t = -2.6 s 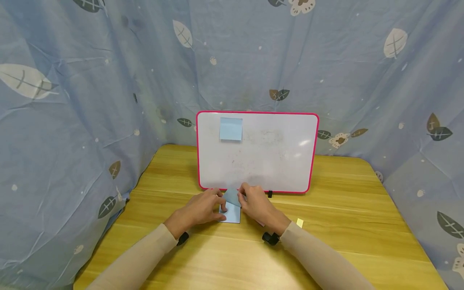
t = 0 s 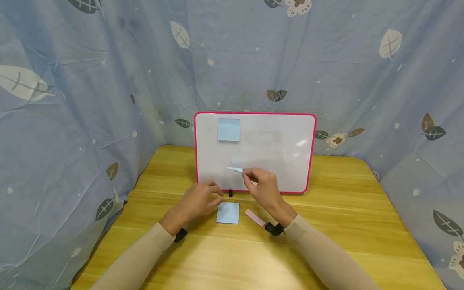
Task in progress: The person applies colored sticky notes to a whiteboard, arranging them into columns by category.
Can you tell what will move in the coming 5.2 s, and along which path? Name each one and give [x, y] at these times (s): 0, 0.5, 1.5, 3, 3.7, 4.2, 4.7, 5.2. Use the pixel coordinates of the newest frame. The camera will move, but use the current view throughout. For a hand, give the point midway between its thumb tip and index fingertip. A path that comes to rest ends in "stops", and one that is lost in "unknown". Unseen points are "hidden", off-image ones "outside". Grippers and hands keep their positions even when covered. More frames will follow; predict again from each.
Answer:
light blue square sticky note: [235, 169] [234, 164] [230, 156] [228, 152] [228, 152] [228, 154] stops
left hand: [221, 199] [212, 171] [208, 140] [210, 133] stops
right hand: [241, 176] [239, 171] [232, 163] [228, 159] [228, 160] [227, 161] [223, 164] [217, 165]

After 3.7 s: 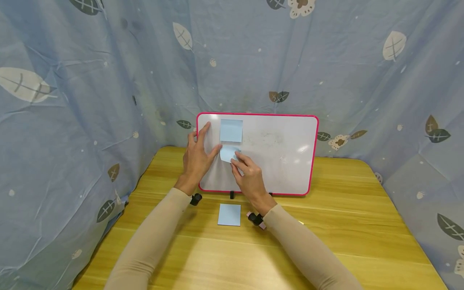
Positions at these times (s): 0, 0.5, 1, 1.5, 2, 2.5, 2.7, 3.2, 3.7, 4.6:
left hand: [213, 134] [213, 135] [212, 134] [212, 135] [212, 135] [211, 135] [212, 135] [211, 137] [209, 144] [224, 198]
right hand: [229, 162] [229, 163] [224, 166] [218, 167] [219, 166] [227, 164] [232, 164] [236, 163] [237, 164] [241, 174]

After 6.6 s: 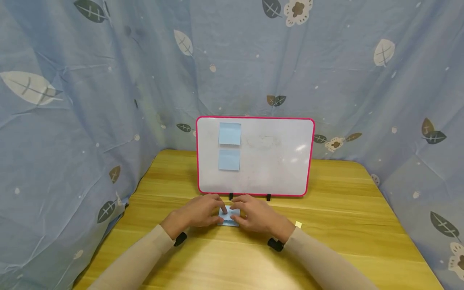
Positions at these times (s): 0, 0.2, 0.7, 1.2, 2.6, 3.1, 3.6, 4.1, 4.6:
light blue square sticky note: [229, 215] [229, 215] [228, 213] [228, 212] [232, 204] [231, 203] [232, 202] stops
right hand: [229, 215] [227, 217] [227, 215] [228, 214] [234, 205] [234, 204] [234, 202] [236, 200] [237, 198]

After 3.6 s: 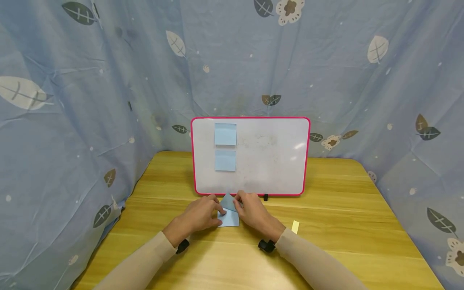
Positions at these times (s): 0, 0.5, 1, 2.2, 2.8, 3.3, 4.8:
light blue square sticky note: [228, 202] [229, 201] [230, 199] [233, 185] [230, 181] [229, 181] [224, 181]
left hand: [220, 220] [220, 221] [220, 221] [220, 217] [211, 191] [203, 176] [207, 159]
right hand: [231, 203] [232, 201] [233, 198] [235, 192] [234, 188] [231, 188] [223, 189]

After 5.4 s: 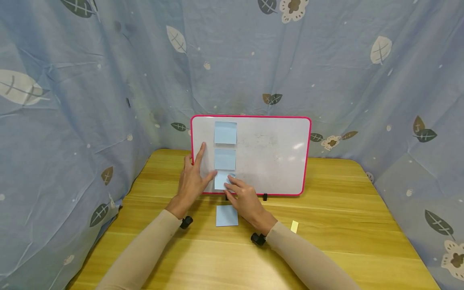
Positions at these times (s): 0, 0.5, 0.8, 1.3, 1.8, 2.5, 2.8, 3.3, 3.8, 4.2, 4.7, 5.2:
left hand: [208, 158] [208, 159] [209, 159] [208, 159] [208, 159] [208, 160] [208, 159] [208, 160] [209, 160] [208, 164] [223, 182] [236, 203]
right hand: [222, 189] [221, 190] [220, 190] [217, 192] [214, 195] [218, 196] [225, 195] [233, 194] [236, 193] [246, 195] [255, 208] [253, 221]

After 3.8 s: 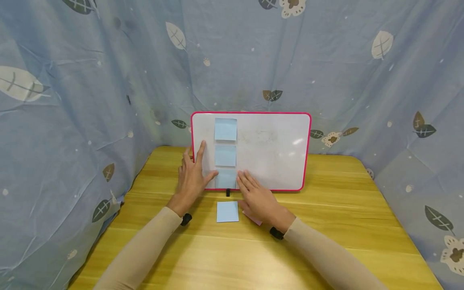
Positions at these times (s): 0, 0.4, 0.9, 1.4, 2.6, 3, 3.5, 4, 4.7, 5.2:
left hand: [209, 157] [208, 161] [223, 179] [236, 200] [243, 216] [243, 215] [243, 215] stops
right hand: [236, 190] [247, 192] [255, 205] [253, 218] [248, 222] [247, 223] [246, 219] [246, 216] [250, 208] [252, 203]

